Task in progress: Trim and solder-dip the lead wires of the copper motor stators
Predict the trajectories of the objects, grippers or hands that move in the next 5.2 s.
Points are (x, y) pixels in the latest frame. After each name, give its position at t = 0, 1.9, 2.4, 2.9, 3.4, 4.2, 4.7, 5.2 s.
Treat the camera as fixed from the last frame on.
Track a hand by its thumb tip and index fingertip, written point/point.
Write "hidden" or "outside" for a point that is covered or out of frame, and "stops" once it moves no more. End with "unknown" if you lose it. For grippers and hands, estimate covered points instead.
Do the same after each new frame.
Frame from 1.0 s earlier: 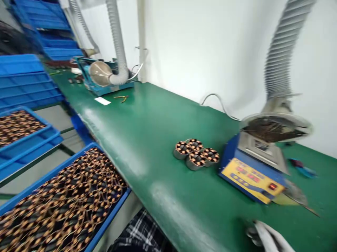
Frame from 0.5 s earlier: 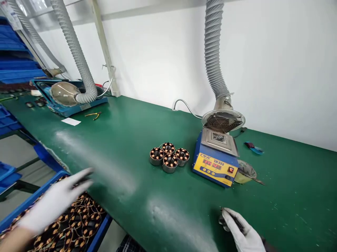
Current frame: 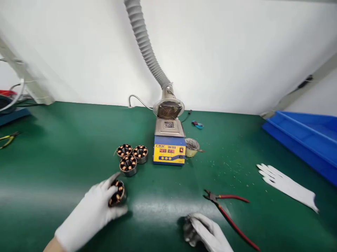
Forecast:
copper-wound motor stator: (117, 193) hidden outside outside (171, 234) (177, 230) (179, 234) (177, 248)
red-handled cutting pliers: (224, 208) outside outside (219, 217) (228, 203) stops
right hand: (188, 213)/(181, 219) (199, 249)/(186, 231) (201, 248)/(192, 245) (210, 215)/(213, 224) (184, 244)/(164, 221) (186, 214)/(170, 214) (188, 215)/(160, 228) (181, 235)/(157, 243)

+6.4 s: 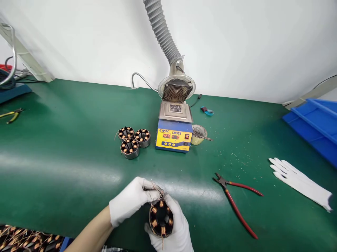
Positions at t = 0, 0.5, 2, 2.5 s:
left hand: (167, 196)/(162, 205) (160, 187)/(160, 180) (164, 193)/(163, 182) (165, 197)/(163, 174)
right hand: (149, 222)/(166, 195) (150, 218)/(178, 191) (149, 219)/(178, 194) (149, 220)/(172, 192)

